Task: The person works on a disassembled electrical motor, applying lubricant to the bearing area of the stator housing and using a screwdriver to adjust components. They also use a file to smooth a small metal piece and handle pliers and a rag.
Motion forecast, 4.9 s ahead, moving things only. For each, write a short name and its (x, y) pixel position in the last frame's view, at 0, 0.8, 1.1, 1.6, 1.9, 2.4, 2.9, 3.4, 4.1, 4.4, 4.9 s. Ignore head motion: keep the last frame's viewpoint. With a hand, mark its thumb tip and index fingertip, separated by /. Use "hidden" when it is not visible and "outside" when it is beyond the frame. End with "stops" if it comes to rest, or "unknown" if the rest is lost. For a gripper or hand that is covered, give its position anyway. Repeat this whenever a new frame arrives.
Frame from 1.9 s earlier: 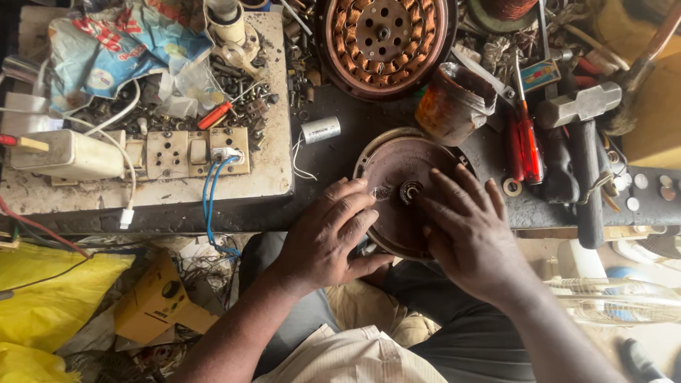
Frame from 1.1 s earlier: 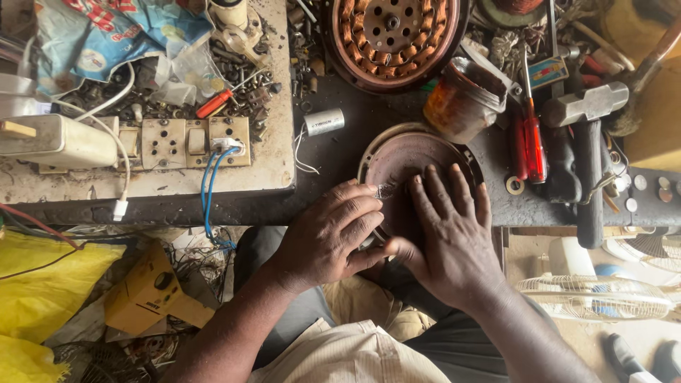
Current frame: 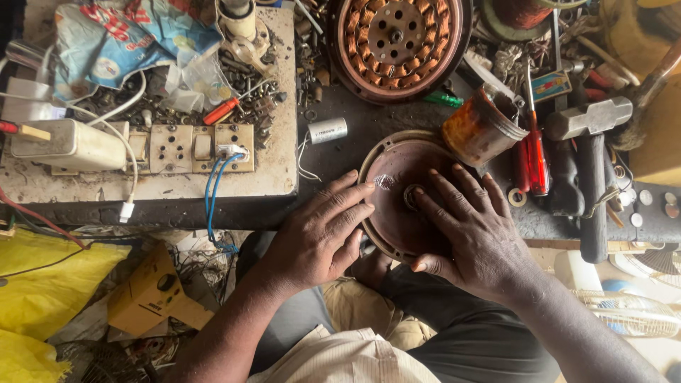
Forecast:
grimy orange grease jar: (482, 126) (482, 126) (482, 126) (497, 107) (529, 77) (601, 36) stops
small green-handled screwdriver: (447, 100) (447, 100) (447, 100) (447, 100) (447, 100) (447, 100) (464, 96) (495, 172) (451, 166) (444, 170) (468, 164)
right hand: (409, 264)/(418, 187) (408, 253)/(419, 185) (409, 257)/(421, 187) (474, 131)/(589, 70) (521, 80)/(677, 19) (464, 101)/(498, 21) (471, 109)/(489, 57) (490, 189)/(533, 129) (450, 179)/(476, 136) (441, 181)/(462, 135) (454, 173)/(485, 113)

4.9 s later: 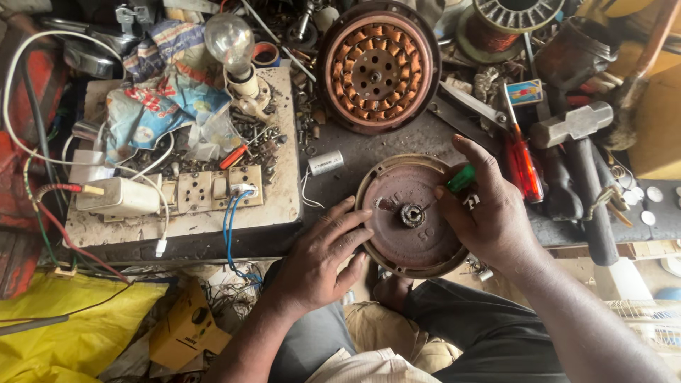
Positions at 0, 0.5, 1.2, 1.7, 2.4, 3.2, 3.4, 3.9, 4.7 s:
round maroon motor cover with bearing: (413, 215) (419, 214) (420, 214) (438, 217) (438, 217) (438, 217) (438, 217) (424, 210) (427, 209)
small green-handled screwdriver: (455, 184) (467, 197) (445, 252) (450, 252) (449, 240) (501, 120) (455, 144) stops
left hand: (364, 257)/(368, 232) (424, 292)/(410, 266) (405, 281)/(403, 261) (432, 242)/(446, 240) (463, 242)/(461, 233) (501, 114)/(494, 114) (445, 143)/(450, 127) (374, 250)/(380, 214) (375, 248)/(384, 213)
right hand: (441, 194)/(458, 139) (444, 198)/(475, 149) (429, 234)/(445, 210) (452, 273)/(488, 233) (491, 258)/(471, 208) (513, 259)/(517, 217) (458, 260)/(463, 216) (385, 271)/(428, 198) (420, 278)/(427, 202)

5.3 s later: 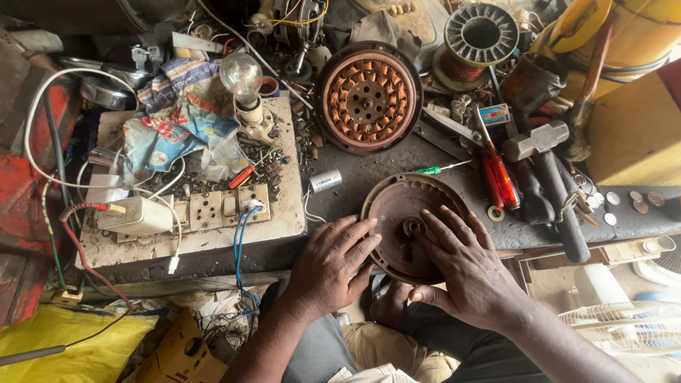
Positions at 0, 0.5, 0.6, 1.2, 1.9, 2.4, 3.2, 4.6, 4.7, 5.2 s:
left hand: (371, 268)/(376, 235) (368, 269)/(375, 235) (370, 269)/(375, 234) (385, 277)/(371, 235) (394, 281)/(378, 234) stops
right hand: (409, 294)/(416, 224) (402, 288)/(414, 219) (402, 290)/(413, 220) (407, 278)/(417, 216) (416, 285)/(419, 220) (412, 292)/(418, 228) (409, 285)/(416, 219) (420, 321)/(414, 238) (419, 315)/(417, 232) (406, 314)/(409, 231)

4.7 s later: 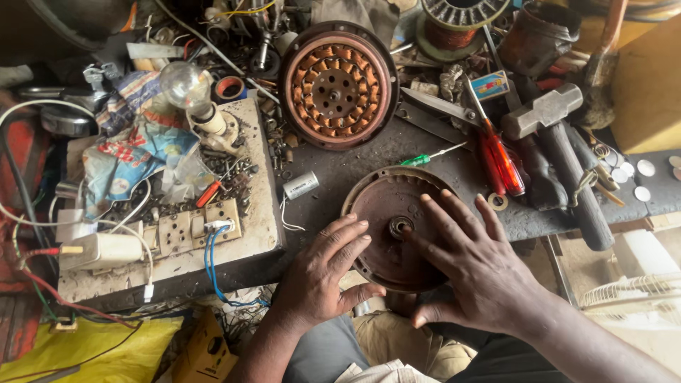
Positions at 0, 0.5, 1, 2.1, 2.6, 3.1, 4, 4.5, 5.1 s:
round maroon motor cover with bearing: (401, 228) (402, 228) (401, 229) (401, 230) (403, 231) (410, 231) (403, 234) (411, 239) (410, 253)
motor stator with copper windings: (336, 89) (336, 89) (336, 89) (336, 89) (336, 89) (336, 89) (336, 89) (348, 98) (338, 106)
left hand: (384, 293)/(365, 236) (384, 293)/(365, 236) (383, 293)/(363, 236) (383, 295)/(363, 237) (385, 294)/(364, 240) (383, 331)/(361, 279) (293, 154)/(294, 152) (334, 37)/(313, 28) (314, 32)/(318, 55)
right hand: (410, 327)/(407, 234) (396, 326)/(398, 233) (408, 326)/(411, 230) (405, 324)/(404, 246) (413, 306)/(421, 238) (423, 294)/(463, 235) (437, 261)/(459, 227) (431, 305)/(446, 264) (452, 296)/(440, 276)

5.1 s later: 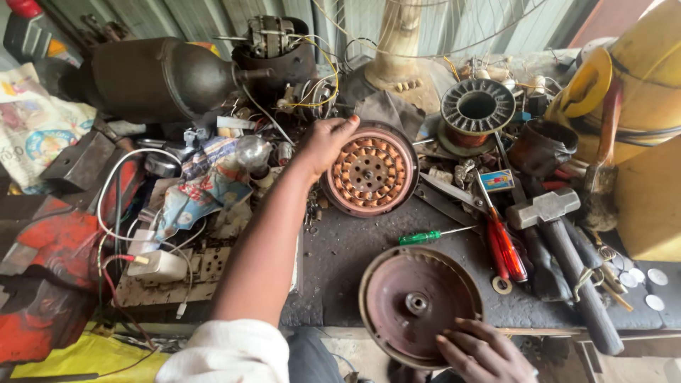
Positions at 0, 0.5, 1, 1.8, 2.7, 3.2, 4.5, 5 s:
round maroon motor cover with bearing: (418, 305) (548, 297) (443, 141) (360, 179) stops
motor stator with copper windings: (368, 171) (388, 239) (397, 236) (394, 237) (406, 250) (389, 249) (394, 260) (424, 290)
flat metal file: (445, 206) (445, 206) (445, 206) (445, 206) (445, 206) (445, 206) (505, 190) (506, 366)
left hand: (357, 118)/(358, 133) (351, 190)/(358, 209) (366, 191)/(374, 209) (358, 199)/(370, 200) (388, 247)/(382, 221) (362, 241)/(357, 219) (395, 249)/(376, 231) (437, 268)/(438, 252)
right hand: (457, 357)/(445, 332) (607, 367)/(599, 345) (493, 180)/(492, 164) (448, 179)/(434, 145) (414, 273)/(435, 248) (476, 251)/(479, 218) (509, 218)/(521, 195) (483, 369)/(488, 334)

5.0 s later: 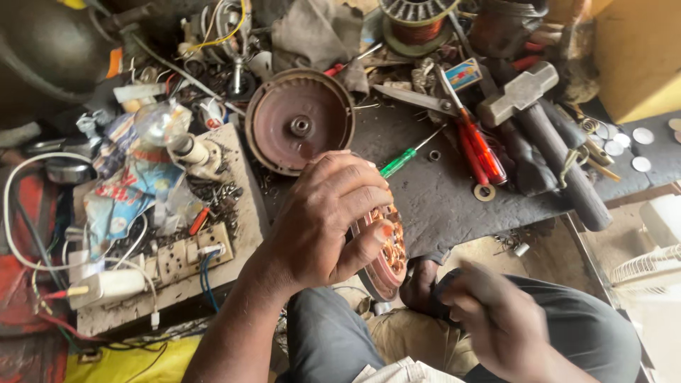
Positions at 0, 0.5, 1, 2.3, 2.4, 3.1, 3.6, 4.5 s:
motor stator with copper windings: (381, 247) (388, 249) (383, 249) (380, 258) (381, 259) (378, 262) stops
flat metal file: (486, 289) (441, 255) (495, 295) (473, 286) (500, 315) (482, 313) (422, 251) (485, 306)
left hand: (387, 225)/(388, 199) (417, 239)/(403, 191) (411, 241)/(388, 210) (394, 228)/(384, 228) (395, 232)/(391, 223) (387, 236)/(406, 207) (386, 235)/(403, 212) (382, 231)/(405, 193)
right hand: (463, 297)/(464, 261) (441, 282)/(442, 251) (455, 291)/(453, 274) (452, 293)/(460, 260) (448, 289)/(450, 271) (446, 293)/(456, 273) (428, 276)/(432, 249) (457, 312)/(463, 281)

